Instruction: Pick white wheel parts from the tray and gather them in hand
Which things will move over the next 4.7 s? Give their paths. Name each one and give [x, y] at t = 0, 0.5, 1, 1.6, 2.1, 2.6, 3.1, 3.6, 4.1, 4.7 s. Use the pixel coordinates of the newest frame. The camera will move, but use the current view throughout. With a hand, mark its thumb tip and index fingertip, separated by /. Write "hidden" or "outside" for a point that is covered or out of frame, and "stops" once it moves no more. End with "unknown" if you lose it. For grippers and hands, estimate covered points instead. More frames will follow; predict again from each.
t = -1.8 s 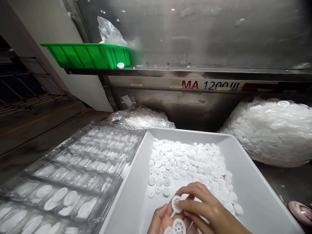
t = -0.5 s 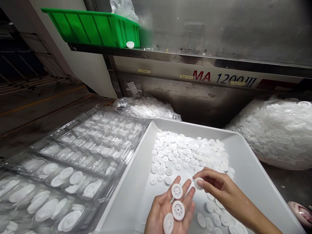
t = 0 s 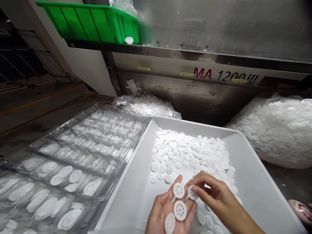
bunch of white plastic wheels: [177, 209] [179, 205] [178, 204] [182, 201] [180, 199] [180, 200] [183, 202] [183, 202] [180, 198] [180, 198]
left hand: [169, 189]/[179, 181] [170, 190]/[177, 182] [168, 191]/[178, 177] [170, 190]/[182, 176] [166, 189]/[184, 177] [168, 190]/[185, 179] [168, 190]/[182, 179] [167, 190]/[181, 178] [168, 192]/[177, 175] [165, 190]/[177, 172]
right hand: [192, 185]/[189, 190] [195, 182]/[188, 180] [202, 194]/[197, 183] [186, 216]/[174, 216] unknown

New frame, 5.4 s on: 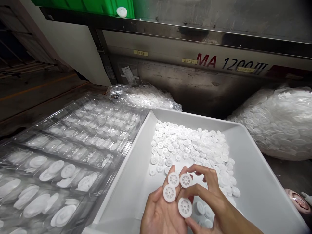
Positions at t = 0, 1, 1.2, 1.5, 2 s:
right hand: [189, 210]/[185, 201] [198, 194]/[192, 177] [200, 191]/[195, 173] stops

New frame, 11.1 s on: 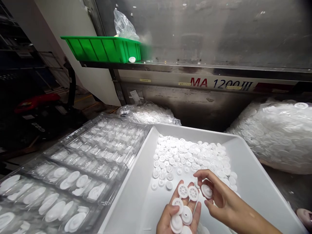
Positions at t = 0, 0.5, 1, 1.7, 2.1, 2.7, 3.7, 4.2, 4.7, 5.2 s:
white plastic wheel: [206, 191] [208, 188] [206, 190] [198, 208] [197, 207] [196, 205] [195, 204] [214, 196] hidden hidden
left hand: [179, 202]/[180, 184] [177, 203]/[176, 186] [175, 202]/[174, 181] [181, 202]/[182, 176] [177, 201]/[180, 176] [177, 201]/[179, 178] [175, 199]/[177, 180] [171, 200]/[175, 181] [170, 199]/[179, 179] [170, 198]/[177, 178]
right hand: [205, 201]/[197, 180] [206, 193]/[201, 187] [204, 189]/[199, 191] [199, 190]/[196, 190] [206, 182]/[201, 178] [206, 205]/[202, 196] [202, 218]/[200, 207] [210, 181]/[208, 199] [190, 225]/[184, 208] [202, 219]/[195, 218]

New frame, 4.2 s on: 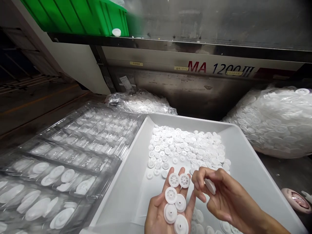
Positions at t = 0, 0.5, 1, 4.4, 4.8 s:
bunch of white plastic wheels: [177, 201] [178, 202] [175, 201] [172, 195] [172, 196]
left hand: [165, 191]/[169, 172] [164, 190]/[174, 171] [164, 190]/[171, 169] [160, 189]/[163, 170] [160, 191]/[161, 171]
right hand: [206, 171]/[203, 190] [184, 214]/[179, 199] [197, 208]/[189, 209] unknown

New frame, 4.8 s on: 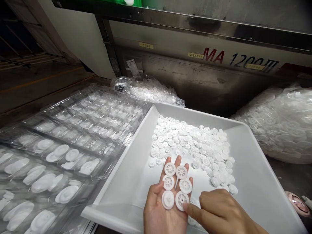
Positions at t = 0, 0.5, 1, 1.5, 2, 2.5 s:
left hand: [165, 179]/[167, 160] [165, 180]/[166, 160] [165, 179]/[167, 161] [170, 179]/[174, 161] [172, 181]/[172, 163] [170, 182]/[173, 161]
right hand: [202, 217]/[194, 216] [197, 216]/[186, 212] [190, 212]/[183, 206] [187, 202]/[181, 206] [182, 207]/[178, 196] [194, 207]/[191, 200]

